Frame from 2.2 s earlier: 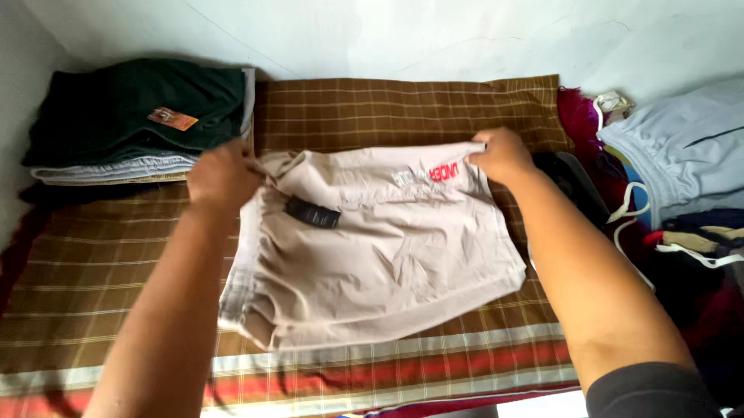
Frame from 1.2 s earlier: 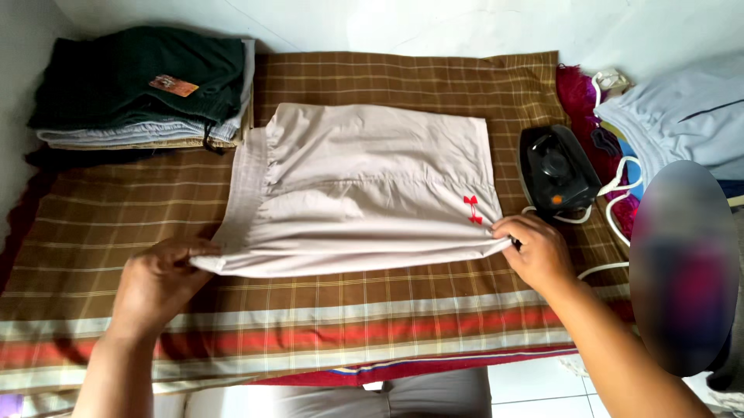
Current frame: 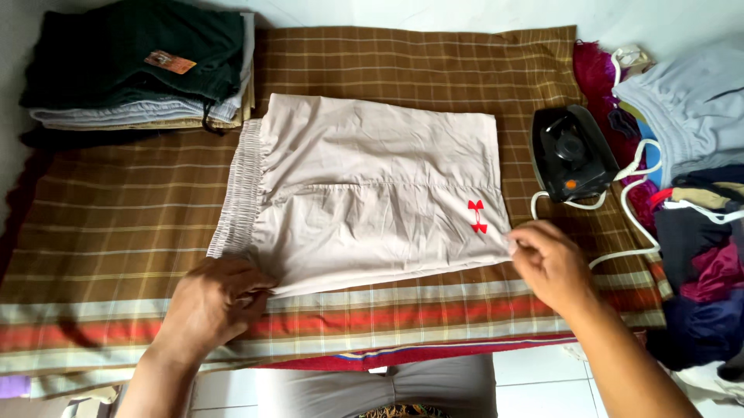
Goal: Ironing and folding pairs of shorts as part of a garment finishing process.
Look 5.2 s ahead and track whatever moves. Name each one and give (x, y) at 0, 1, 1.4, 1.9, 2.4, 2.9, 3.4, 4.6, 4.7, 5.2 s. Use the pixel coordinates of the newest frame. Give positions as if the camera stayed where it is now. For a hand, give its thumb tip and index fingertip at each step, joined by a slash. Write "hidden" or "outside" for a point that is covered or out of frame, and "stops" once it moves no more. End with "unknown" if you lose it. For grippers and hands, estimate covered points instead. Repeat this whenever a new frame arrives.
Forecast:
light beige shorts with red logo: (363, 195) (361, 203) (364, 201) (348, 214) stops
black electric iron with white cord: (572, 152) (572, 152) (572, 152) (572, 152) (572, 152) (572, 152) (568, 155) (478, 160) (477, 165) (492, 207)
left hand: (263, 290)/(271, 284) (220, 137)/(197, 143) (256, 268)/(197, 218) (259, 238)/(233, 198) (383, 247)/(351, 191) (475, 284)/(478, 229) (482, 307)/(496, 261) (490, 343)/(500, 276) (490, 340)/(499, 271) (498, 321)/(485, 258)
right hand: (511, 251)/(508, 243) (506, 251)/(519, 226) (504, 251)/(511, 227) (477, 220)/(482, 197) (425, 185)/(443, 144) (421, 165)/(430, 131) (559, 117)/(573, 109) (456, 126)/(475, 107) (455, 128)/(475, 108) (474, 175)/(495, 165)

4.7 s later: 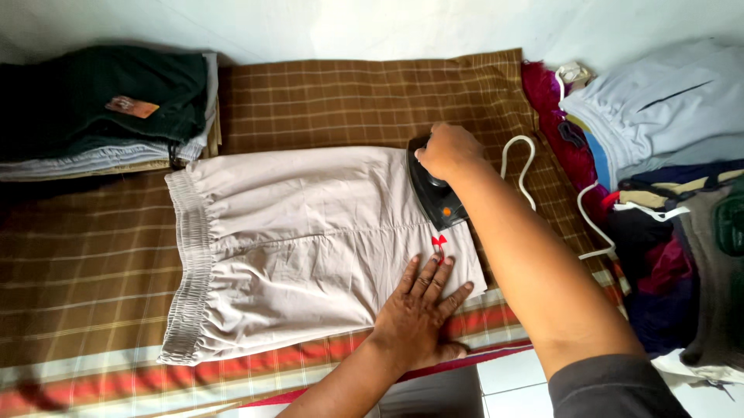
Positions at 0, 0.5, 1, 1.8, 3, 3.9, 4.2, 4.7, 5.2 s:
black electric iron with white cord: (439, 186) (456, 225) (465, 263) (418, 270) (322, 283) (273, 283) (300, 325) (237, 339) (173, 351)
left hand: (470, 353)/(472, 284) (472, 336)/(456, 273) (393, 309)/(359, 246) (362, 316)/(312, 248) (242, 297)/(203, 276) (258, 343)/(201, 299) (253, 343)/(201, 298) (187, 353)/(138, 324) (127, 376)/(49, 358)
right hand: (418, 150)/(436, 130) (440, 194)/(459, 183) (447, 235)/(458, 214) (408, 260)/(399, 233) (311, 281)/(298, 257) (249, 270)/(248, 241) (283, 320)/(278, 290) (232, 338)/(218, 304) (173, 345)/(169, 328)

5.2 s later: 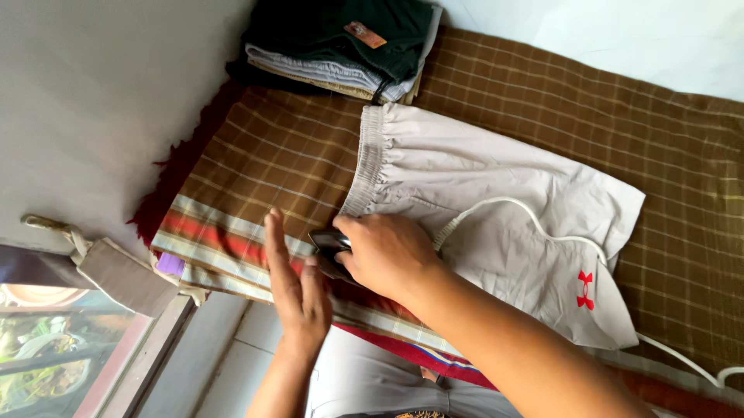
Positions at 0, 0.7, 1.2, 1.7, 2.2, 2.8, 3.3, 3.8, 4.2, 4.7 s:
black electric iron with white cord: (349, 255) (391, 215) (401, 194) (401, 170) (421, 168) (446, 140) (475, 160) (530, 192) (546, 200) (609, 216)
left hand: (309, 258)/(266, 216) (406, 251)/(366, 204) (410, 267)/(376, 214) (414, 269)/(376, 215) (401, 212)/(378, 159) (423, 161)/(403, 126) (430, 164)/(404, 131) (430, 162)/(409, 130) (486, 176)/(478, 143) (499, 189)/(484, 148)
right hand: (347, 251)/(344, 235) (379, 201)/(382, 177) (390, 179)/(395, 154) (389, 148)/(401, 125) (397, 152)/(401, 129) (432, 120)/(438, 98) (455, 148)/(454, 127) (507, 185)/(502, 161) (527, 189)/(526, 164) (593, 202)/(599, 178)

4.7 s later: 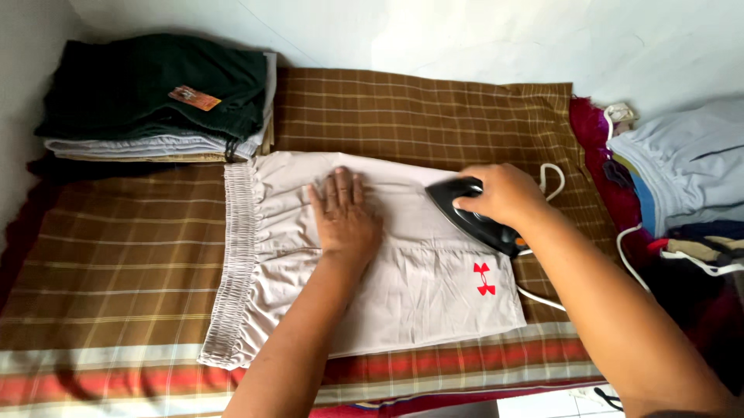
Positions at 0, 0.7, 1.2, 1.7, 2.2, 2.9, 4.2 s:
light beige shorts with red logo: (370, 255) (370, 255) (370, 255) (370, 255) (370, 262) (308, 266) (287, 263)
black electric iron with white cord: (474, 214) (501, 207) (517, 217) (549, 214) (558, 207) stops
left hand: (380, 214)/(355, 179) (436, 224)/(403, 184) (438, 225)/(405, 184) (494, 302)/(488, 280) (498, 313)/(498, 307) (273, 329)/(278, 329) (284, 296)/(256, 264)
right hand: (458, 205)/(458, 181) (482, 183)/(495, 167) (498, 193)/(509, 176) (532, 183)/(554, 170) (480, 227)/(498, 226) (282, 190)/(293, 144) (286, 151)/(285, 135)

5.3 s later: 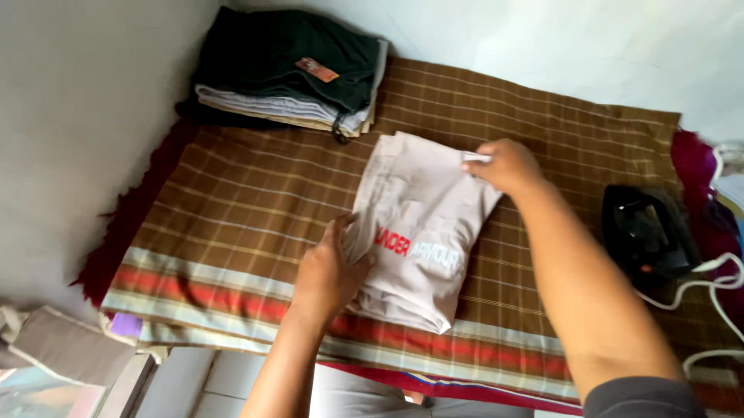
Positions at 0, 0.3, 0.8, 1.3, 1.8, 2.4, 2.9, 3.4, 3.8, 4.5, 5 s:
light beige shorts with red logo: (418, 230) (483, 230) (480, 226) (489, 229) (484, 235) stops
black electric iron with white cord: (648, 232) (648, 232) (648, 232) (648, 232) (648, 232) (648, 232) (637, 225) (512, 213) (518, 215) (491, 198) (485, 204)
left hand: (372, 262)/(353, 220) (422, 247)/(399, 200) (494, 311)/(501, 309) (523, 274)/(506, 261) (515, 301)/(476, 222) (525, 336)/(499, 247) (502, 302)/(466, 228) (497, 303)/(459, 228) (498, 302)/(460, 228) (496, 305)/(455, 229) (501, 305)/(449, 226)
right hand: (466, 162)/(475, 157) (550, 184)/(561, 181) (485, 164)/(494, 152) (489, 154)/(497, 125) (486, 197)/(494, 160) (543, 195)/(559, 165) (637, 195)/(652, 193) (503, 193)/(519, 174) (506, 204)/(512, 184) (478, 166)/(500, 158) (471, 178)/(490, 175)

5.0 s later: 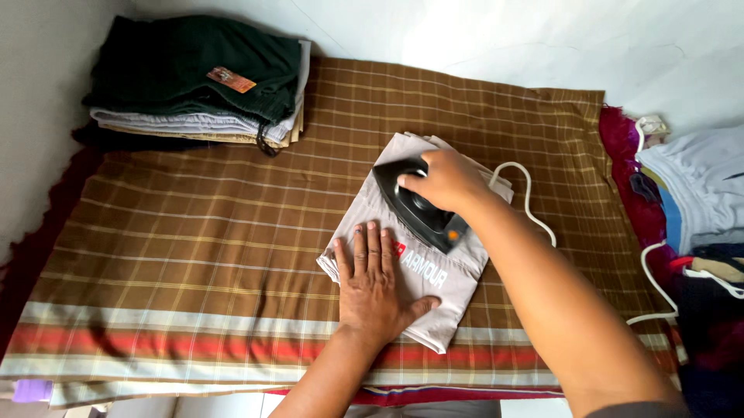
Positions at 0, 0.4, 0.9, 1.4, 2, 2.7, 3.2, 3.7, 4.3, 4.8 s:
black electric iron with white cord: (421, 203) (416, 204) (481, 231) (502, 220) (448, 177) (432, 167) (420, 188) (416, 236) (392, 260) (380, 284)
left hand: (442, 305)/(386, 230) (457, 271)/(395, 203) (443, 242)/(426, 194) (467, 242)/(429, 195) (468, 242)/(426, 194) (429, 253)/(391, 205) (407, 251)/(372, 207) (373, 234)/(349, 191) (308, 233)/(300, 199) (282, 230)/(286, 196)
right hand: (402, 179)/(423, 173) (395, 187)/(413, 177) (458, 211)/(477, 198) (490, 194)/(516, 191) (436, 168)/(456, 157) (414, 144)/(436, 129) (404, 152)/(425, 147) (400, 205)/(426, 195) (374, 239)/(399, 234) (365, 265)/(389, 261)

